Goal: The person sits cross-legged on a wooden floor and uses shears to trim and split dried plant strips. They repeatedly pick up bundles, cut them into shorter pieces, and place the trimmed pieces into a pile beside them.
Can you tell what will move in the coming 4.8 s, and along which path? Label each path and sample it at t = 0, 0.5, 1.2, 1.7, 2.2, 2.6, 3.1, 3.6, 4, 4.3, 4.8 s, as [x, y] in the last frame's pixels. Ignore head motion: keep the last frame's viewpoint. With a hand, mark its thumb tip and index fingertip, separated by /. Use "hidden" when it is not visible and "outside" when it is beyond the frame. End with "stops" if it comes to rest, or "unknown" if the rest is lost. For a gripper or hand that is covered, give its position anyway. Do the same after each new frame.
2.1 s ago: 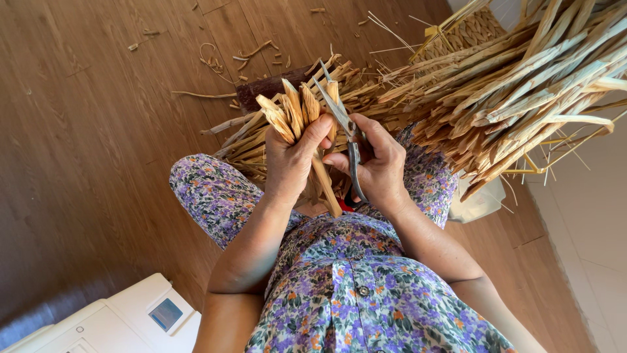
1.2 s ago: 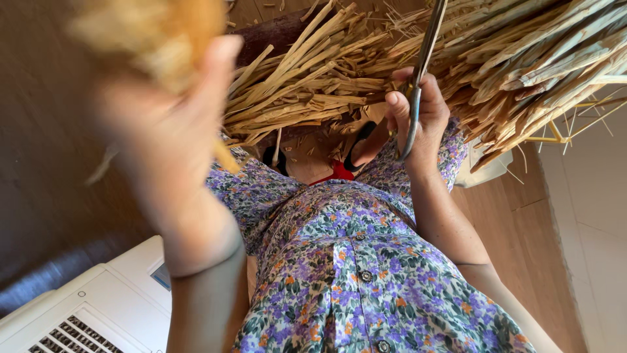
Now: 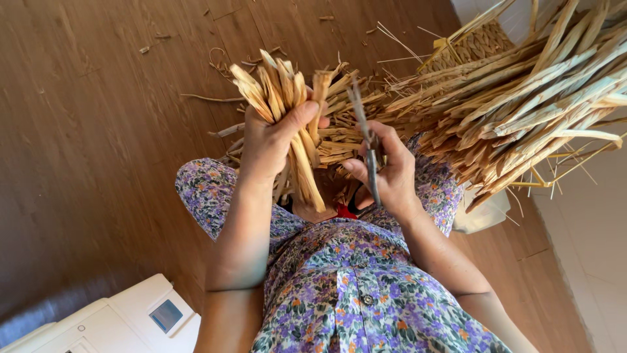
metal shears: [368, 145] [372, 143] [357, 121] [444, 99] outside outside [426, 233] [329, 219] [314, 207] [359, 185] [357, 178]
thick bundle of long dried strips: [289, 123] [280, 130] [334, 140] [395, 136] [455, 137] [460, 136] [466, 134] [291, 95] [254, 109] [202, 121] [213, 142]
left hand: [311, 105]/[312, 94] [312, 130]/[309, 121] [350, 149]/[335, 108] [370, 170]/[355, 101] [296, 153]/[303, 123] unknown
right hand: [345, 163]/[365, 127] [350, 175]/[365, 127] [336, 163]/[357, 104] [391, 133]/[417, 97] outside outside [421, 205]/[435, 203] [317, 217]/[320, 202] [321, 212]/[306, 197] [347, 203]/[342, 175] [336, 199]/[346, 159]

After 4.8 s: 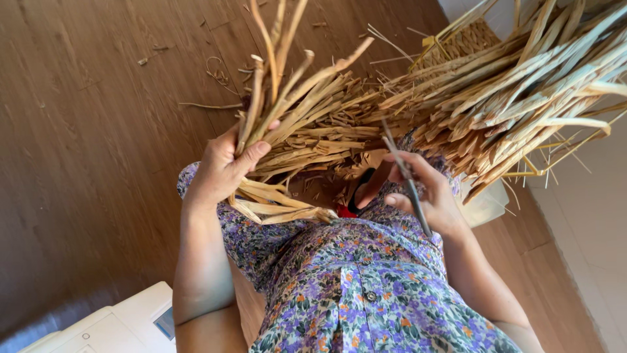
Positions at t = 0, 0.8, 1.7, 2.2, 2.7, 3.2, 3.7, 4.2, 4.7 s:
metal shears: [406, 176] [397, 179] [415, 156] [405, 147] [372, 169] [375, 171] [356, 171] [349, 164] [351, 167]
thick bundle of long dried strips: [250, 142] [291, 164] [293, 162] [292, 167] [295, 163] [284, 163] [276, 160] stops
left hand: [270, 146]/[275, 124] [308, 174]/[304, 159] [305, 175]/[299, 154] [306, 177]/[304, 156] [305, 170]/[304, 157] [294, 156]/[295, 167] [288, 154]/[294, 148] [292, 161]/[296, 154] [290, 158]/[299, 145]
right hand: [384, 201]/[392, 156] [381, 199]/[386, 177] [388, 182]/[401, 150] [383, 175]/[391, 150] [356, 197]/[369, 159] [358, 196]/[361, 172] [345, 195]/[355, 163] [338, 194]/[352, 157] [341, 197]/[353, 164]

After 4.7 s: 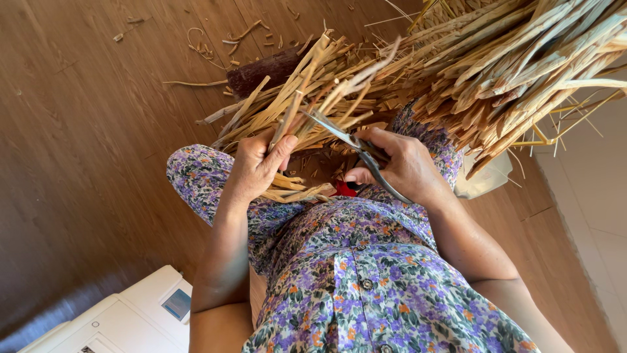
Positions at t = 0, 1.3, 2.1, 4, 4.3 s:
metal shears: [358, 146] [406, 112] [375, 131] hidden outside
thick bundle of long dried strips: [274, 145] [231, 153] [239, 138] [551, 49] [568, 24]
left hand: [292, 139]/[300, 124] [219, 137]/[249, 128] [231, 126]/[250, 97] [531, 84]/[557, 20] [547, 83]/[562, 23]
right hand: [349, 179]/[360, 142] [389, 135]/[383, 125] [354, 162]/[356, 131] unknown

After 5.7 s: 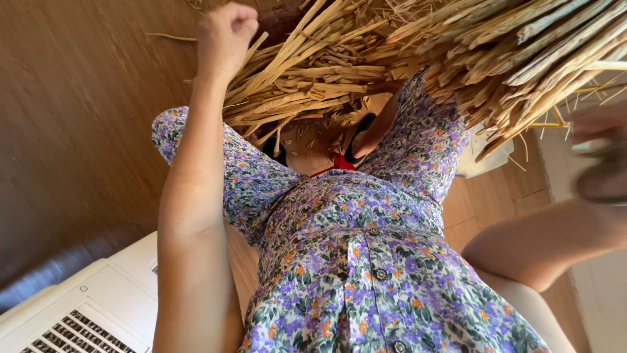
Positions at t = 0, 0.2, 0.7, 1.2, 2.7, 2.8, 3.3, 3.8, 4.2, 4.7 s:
metal shears: [600, 162] [443, 107] [384, 113] [377, 119] [410, 52] [404, 52] [380, 66] [380, 62] [401, 50] [393, 56]
small bunch of dried strips: hidden [288, 50] [297, 39] [291, 38] [356, 93] [353, 90] [339, 105] [338, 104] [338, 111] [327, 107]
left hand: [259, 16]/[254, 11] [292, 49]/[279, 31] [303, 50]/[287, 41] [297, 55]/[292, 41] [343, 136]/[348, 131] [344, 133]/[348, 112] [343, 119]/[352, 100] [342, 118]/[352, 108] [342, 121]/[352, 117] [337, 119]/[346, 116]
right hand: [603, 118]/[585, 85] [427, 125]/[425, 98] [372, 132]/[371, 112] [365, 130]/[363, 118] [365, 83]/[366, 58] [356, 90]/[362, 63] [352, 92]/[365, 65] [352, 91]/[366, 63] [370, 80]/[391, 44] [366, 86]/[383, 52]

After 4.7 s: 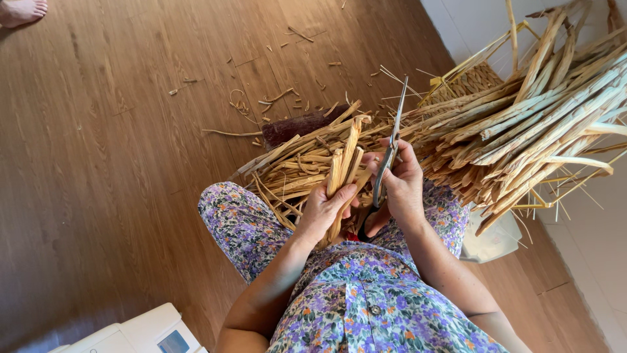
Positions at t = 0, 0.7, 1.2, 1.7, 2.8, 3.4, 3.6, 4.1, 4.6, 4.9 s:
metal shears: [391, 145] [393, 148] [393, 163] [368, 189] [410, 181] [398, 161] [395, 160] [383, 164] [361, 186] [362, 190]
small bunch of dried strips: [343, 179] [341, 184] [313, 171] [319, 175] [346, 180] [348, 188] [341, 187] [320, 170] [321, 172] [326, 174]
left hand: [351, 189]/[358, 187] [353, 193]/[356, 187] [325, 173]/[330, 171] [333, 178]/[336, 171] [358, 186]/[363, 175] [349, 186]/[364, 174] [351, 187]/[362, 178] [336, 176]/[339, 174] [338, 174]/[338, 168] [343, 176]/[343, 170]
right hand: [372, 164]/[384, 143] [374, 167]/[386, 145] [378, 182]/[384, 152] [355, 217]/[358, 178] [374, 193]/[391, 170] [371, 180]/[378, 159] [368, 183]/[376, 160] [362, 185]/[372, 154] [343, 210]/[358, 170] [346, 212]/[357, 180]

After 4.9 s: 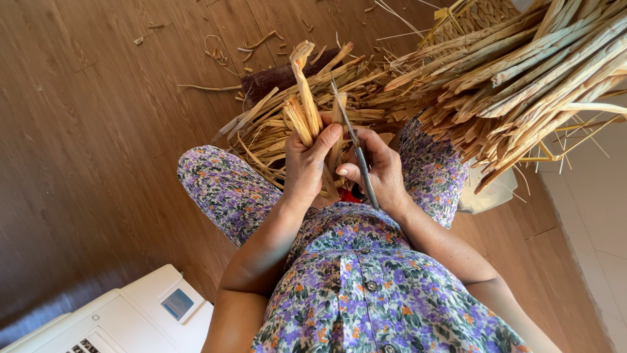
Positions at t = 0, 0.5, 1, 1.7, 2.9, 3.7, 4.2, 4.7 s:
metal shears: [356, 144] [396, 117] [406, 84] [409, 92] [418, 91] [416, 91] [387, 120] [355, 133]
small bunch of dried strips: [313, 127] [322, 128] [340, 140] [339, 122] [347, 132] [347, 134] [310, 125] [314, 124]
left hand: [333, 130]/[334, 122] [340, 132]/[344, 125] [344, 146]/[357, 129] [341, 122]/[338, 124] [366, 143]/[359, 127] [370, 140]/[367, 132] [323, 112]/[330, 106] [333, 111]/[337, 107]
right hand: [338, 170]/[349, 133] [359, 142]/[378, 110] [367, 113]/[382, 77] [367, 118]/[382, 84] [379, 117]/[396, 86] [377, 121]/[395, 88] [361, 148]/[379, 100] [339, 173]/[357, 118]

